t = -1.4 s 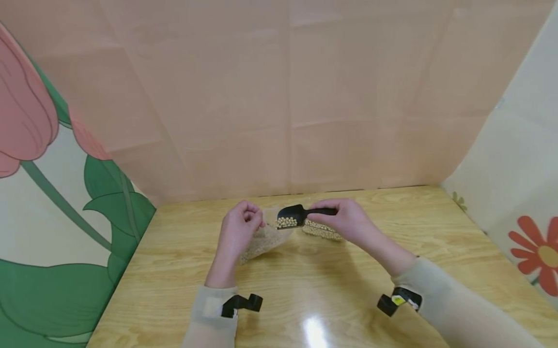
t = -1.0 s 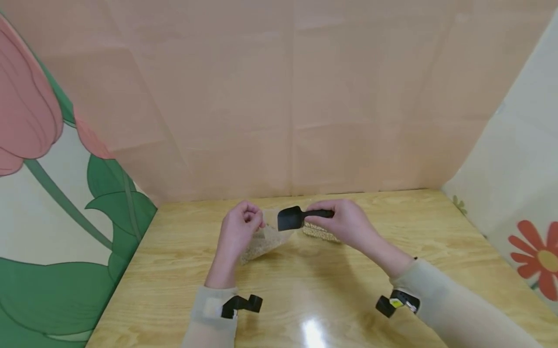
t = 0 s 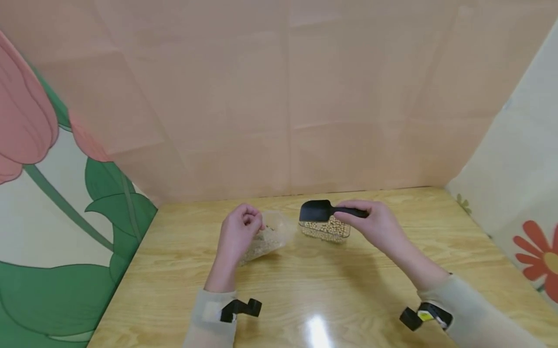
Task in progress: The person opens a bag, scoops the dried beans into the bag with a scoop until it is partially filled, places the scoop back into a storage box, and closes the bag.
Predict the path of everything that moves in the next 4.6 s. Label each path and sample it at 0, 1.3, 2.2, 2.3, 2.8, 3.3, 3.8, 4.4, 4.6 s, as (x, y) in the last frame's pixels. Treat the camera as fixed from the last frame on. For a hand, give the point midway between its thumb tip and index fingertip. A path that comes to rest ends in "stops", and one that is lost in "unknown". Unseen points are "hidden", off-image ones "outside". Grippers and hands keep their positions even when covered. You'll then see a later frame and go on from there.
black plastic scoop: (325, 210) (346, 221) (345, 226) stops
right hand: (346, 212) (361, 220) (360, 224) (360, 224) (365, 223) (379, 213) (347, 217) (309, 228) unknown

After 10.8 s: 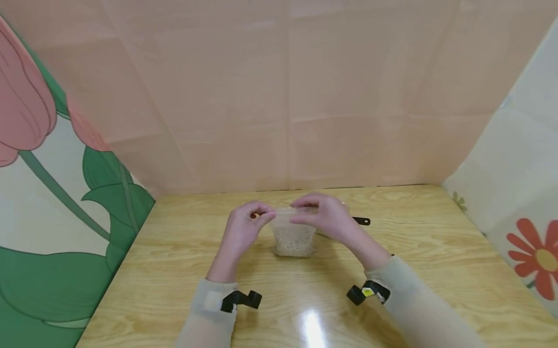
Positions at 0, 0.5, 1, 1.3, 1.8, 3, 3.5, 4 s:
clear zip bag of dried beans: (294, 234) (294, 235) (293, 235) (293, 235) (293, 234) (272, 253) (267, 243) hidden
left hand: (285, 213) (285, 214) (286, 214) (286, 214) (286, 214) (262, 228) (259, 211) unknown
right hand: (302, 212) (300, 216) (296, 215) (298, 214) (308, 214) (306, 230) (297, 214) unknown

